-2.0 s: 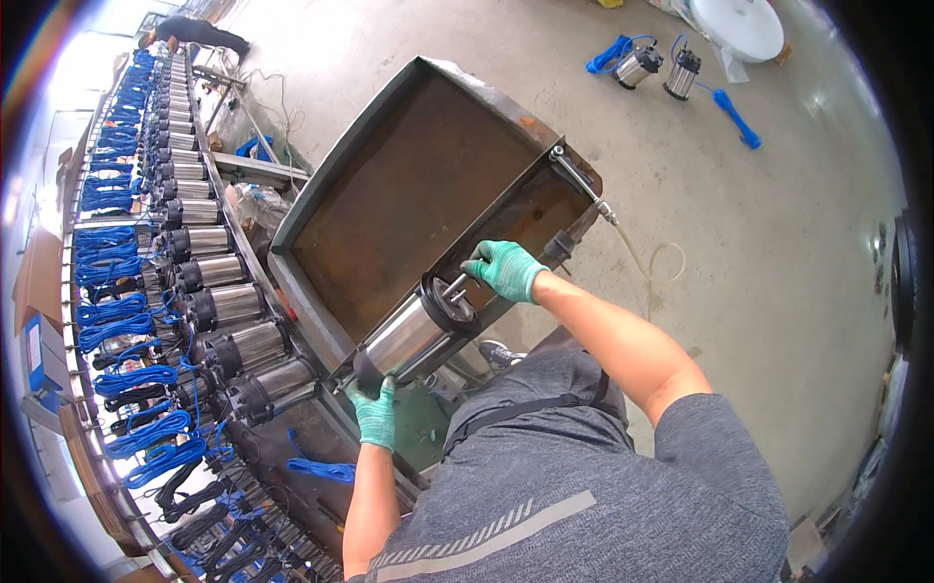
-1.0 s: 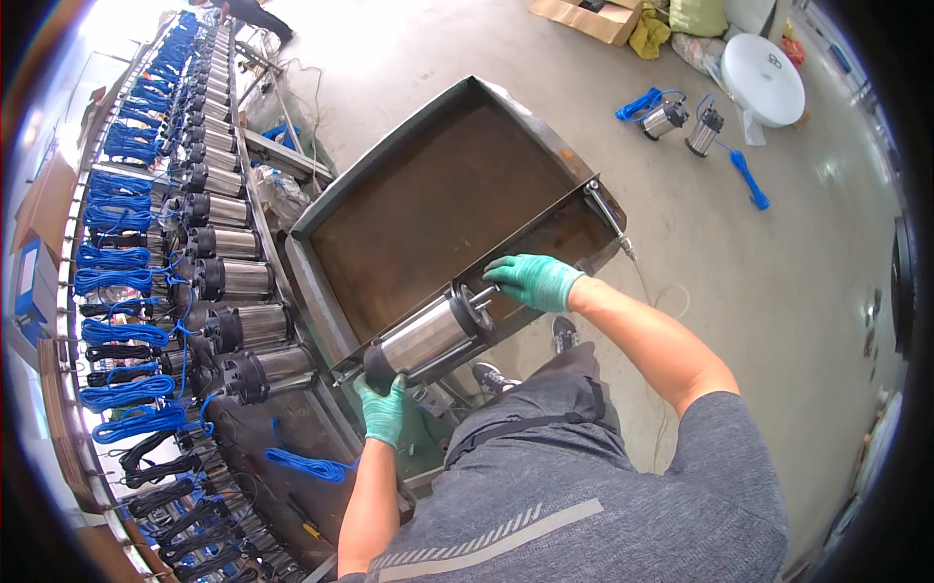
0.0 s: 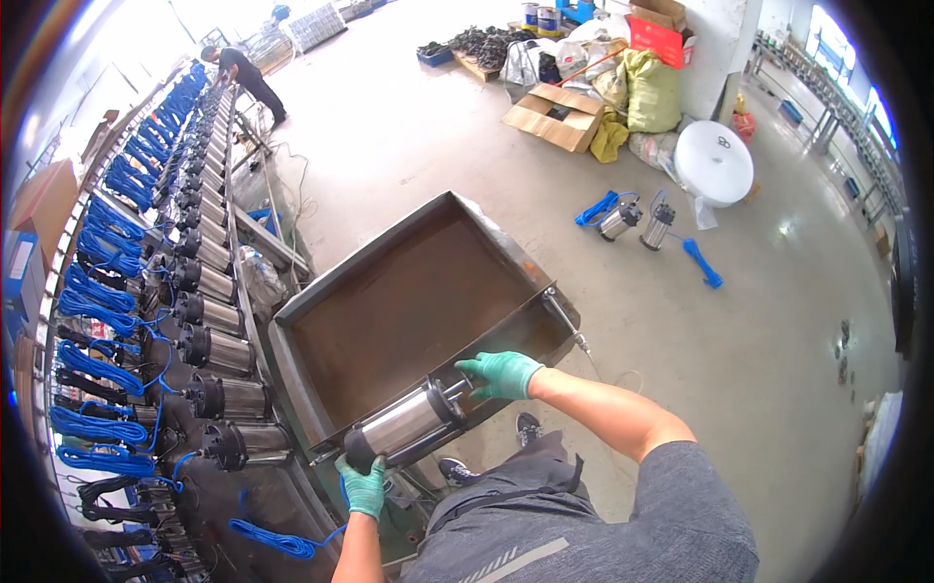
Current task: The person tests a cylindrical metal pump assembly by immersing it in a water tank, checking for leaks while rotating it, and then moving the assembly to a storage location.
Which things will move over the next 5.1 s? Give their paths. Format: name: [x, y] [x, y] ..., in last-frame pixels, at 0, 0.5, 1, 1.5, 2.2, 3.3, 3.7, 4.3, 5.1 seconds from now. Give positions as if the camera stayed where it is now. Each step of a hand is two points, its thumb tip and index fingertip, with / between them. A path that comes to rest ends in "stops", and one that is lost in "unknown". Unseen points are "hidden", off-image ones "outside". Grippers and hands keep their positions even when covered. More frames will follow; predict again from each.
metal air chuck with hose: [562, 313] [562, 313] [562, 313] [562, 313] [563, 310] [505, 376] [504, 378] [509, 371] [537, 304]
left hand: [383, 458]/[351, 449] [383, 455]/[349, 446] [382, 456]/[349, 447] [387, 456]/[350, 447] [389, 459]/[353, 449] [388, 455]/[355, 454] [389, 456]/[357, 454] [387, 456]/[355, 453] [401, 450]/[365, 447]
right hand: [477, 394]/[461, 362] [453, 366]/[479, 386] [458, 367]/[469, 388] [480, 385]/[478, 376] [564, 326]/[575, 301] [493, 355]/[488, 361] [491, 357]/[489, 363] [500, 354]/[495, 354] [527, 296]/[537, 278]

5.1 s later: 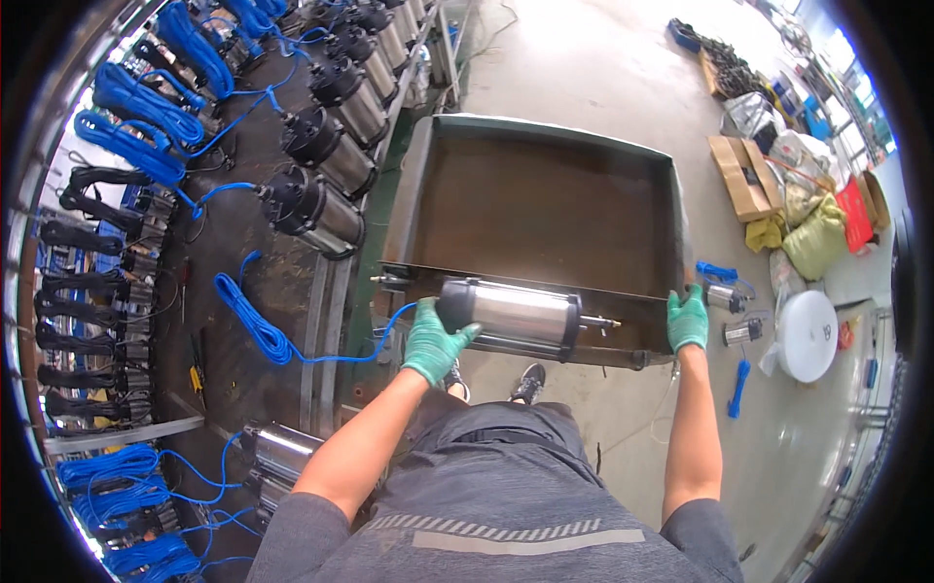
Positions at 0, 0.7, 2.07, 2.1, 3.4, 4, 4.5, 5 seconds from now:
metal air chuck with hose: [684, 309] [687, 334] stops
straight metal valve fitting: [388, 280] [406, 275] [430, 301] [428, 299] [433, 302] [420, 299] [412, 296] [413, 297]
left hand: [475, 328]/[440, 299] [409, 282]/[402, 264] [420, 292]/[428, 288] [420, 296]/[427, 286] [423, 306]/[415, 291] [415, 303]/[413, 291] [411, 304]/[397, 295] [413, 304]/[414, 292]
right hand: [674, 293]/[687, 287] [575, 293]/[578, 288] [575, 293]/[576, 288] [574, 294]/[576, 288] [573, 296]/[575, 291] [559, 292]/[563, 290] stops

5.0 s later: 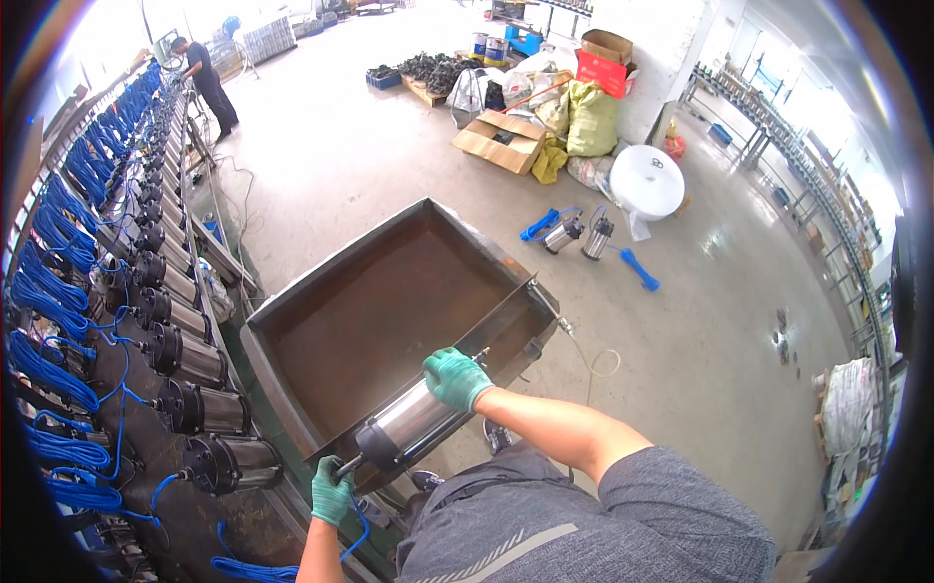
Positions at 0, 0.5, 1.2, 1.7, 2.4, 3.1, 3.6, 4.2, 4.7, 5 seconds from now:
metal air chuck with hose: [547, 302] [547, 302] [547, 302] [547, 302] [547, 302] [547, 302] [547, 302] [548, 301] [461, 359] [379, 479]
left hand: [353, 471]/[346, 462] [350, 464]/[344, 475] [350, 468]/[339, 473] [350, 467]/[336, 458] [338, 456]/[353, 464] [352, 476]/[339, 477] [342, 475]/[333, 475] [351, 504]/[323, 489] [412, 422]/[383, 405] [323, 466]/[340, 462]
right hand: [430, 373]/[432, 369] [429, 371]/[432, 368] [429, 373]/[432, 369] [427, 373]/[430, 368] [431, 372]/[433, 369] [428, 375]/[430, 372] [426, 376]/[429, 373] [556, 315]/[566, 310] [470, 402]/[468, 395] [428, 480]/[414, 463]

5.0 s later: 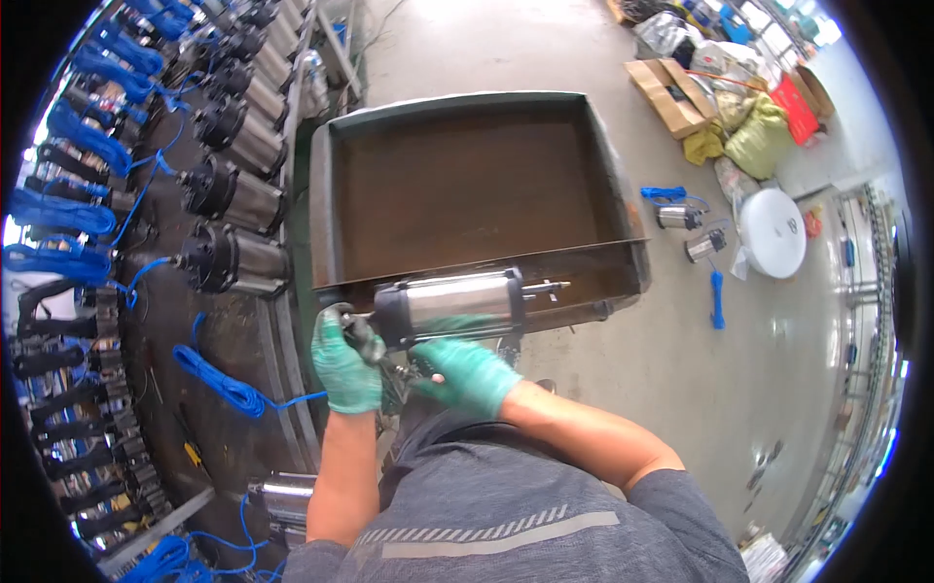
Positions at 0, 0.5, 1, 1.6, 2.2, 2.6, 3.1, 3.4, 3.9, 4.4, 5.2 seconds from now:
metal air chuck with hose: [376, 354] [326, 343] [328, 336] [327, 336] [319, 336] [543, 282] [640, 270] stops
dark metal hook: hidden hidden hidden hidden hidden hidden [585, 310] [599, 316] [633, 365] [618, 321] [569, 261]
coiled blue power cable: [222, 382] [222, 382] [222, 382] [222, 382] [222, 382] [222, 382] [222, 382] [222, 382] [224, 375] [248, 378] [236, 370]
left hand: [328, 307]/[348, 311] [327, 303]/[336, 318] [332, 302]/[341, 315] [336, 301]/[341, 315] [279, 295]/[295, 305] [482, 289]/[462, 250] [315, 367]/[303, 356] [332, 370]/[319, 359] [326, 370]/[319, 365] [343, 338]/[342, 327] [316, 308]/[325, 337]
right hand: [424, 377]/[422, 352] [483, 290]/[491, 269] [488, 286]/[491, 267] [487, 287]/[493, 263] [476, 304]/[473, 280] [561, 323]/[564, 308] [634, 303]/[640, 298] [605, 324]/[612, 316] [649, 359]/[641, 353] [644, 336]/[633, 340] [596, 222]/[584, 220]

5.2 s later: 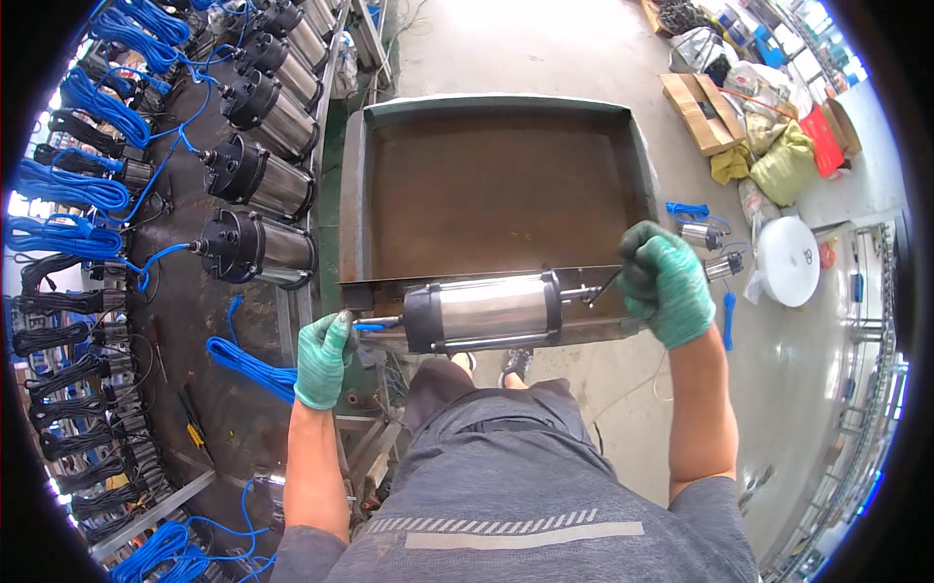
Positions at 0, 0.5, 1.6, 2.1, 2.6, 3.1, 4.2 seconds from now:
stainless steel pump with black end caps: [483, 313] [458, 230] [491, 234] [490, 234] [492, 235] [489, 237] [472, 235]
metal valve fitting with cross pin: [584, 293] [566, 223] [557, 226] [556, 227] [557, 226] [559, 225] [577, 226]
straight metal valve fitting: [378, 321] [361, 236] [421, 243] [420, 243] [422, 243] [419, 244] [365, 243]
dark metal hook: [609, 284] [592, 210] [571, 219] [572, 231] [573, 229] [571, 228] [616, 209]
coiled blue power cable: [254, 369] [254, 350] [265, 344] [273, 345] [277, 342] [273, 345] [255, 359]
left hand: [344, 312]/[351, 342] [335, 224]/[351, 256] [409, 252]/[407, 251] [407, 251]/[401, 255] [405, 250]/[398, 256] [410, 248]/[404, 253] [262, 237]/[285, 266]
right hand: [642, 251]/[632, 247] [632, 173]/[617, 174] [586, 210]/[577, 212] [589, 238]/[581, 234] [588, 234]/[581, 230] [590, 229]/[577, 227] [661, 174]/[645, 167]

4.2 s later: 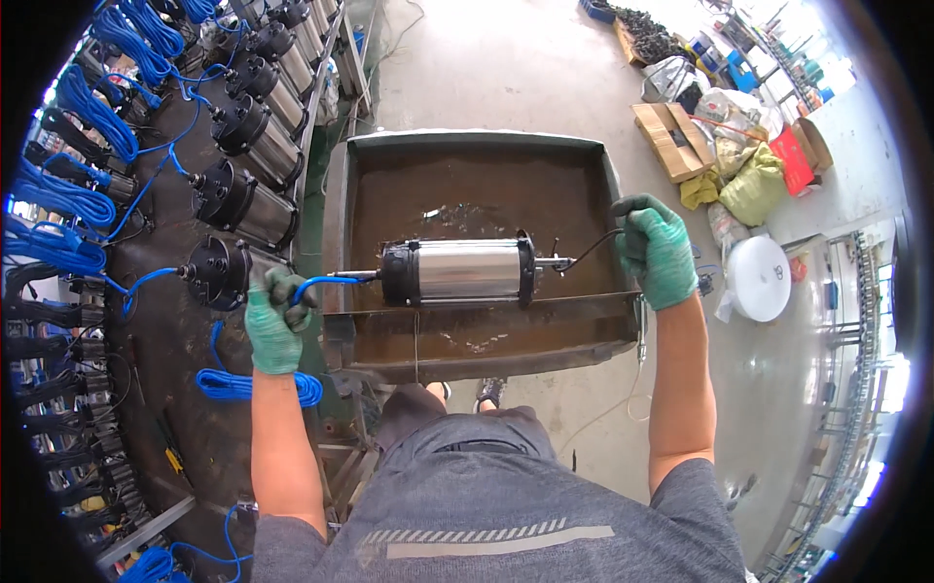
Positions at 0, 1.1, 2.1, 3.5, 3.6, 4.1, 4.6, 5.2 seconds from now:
stainless steel pump with black end caps: [458, 271] [466, 353] stops
metal valve fitting with cross pin: [555, 262] [555, 336] [555, 336] [549, 337] stops
straight metal valve fitting: [355, 275] [364, 355] stops
dark metal hook: [593, 248] [585, 340] [589, 366] [566, 371] [566, 371] hidden hidden hidden
coiled blue power cable: [245, 386] [269, 389] [226, 381] stops
left hand: [254, 265]/[276, 295] [334, 392]/[340, 410] [322, 389]/[294, 343] [353, 337]/[357, 338] [359, 354]/[357, 340] [361, 329]/[364, 344] [359, 342]/[366, 351] [361, 331]/[365, 343]
right hand: [635, 215]/[620, 208] [607, 331]/[594, 332] [602, 363]/[603, 355] [547, 338]/[550, 324] [556, 314]/[547, 331] [556, 330]/[545, 315] [557, 346]/[566, 340] [557, 321]/[561, 348]

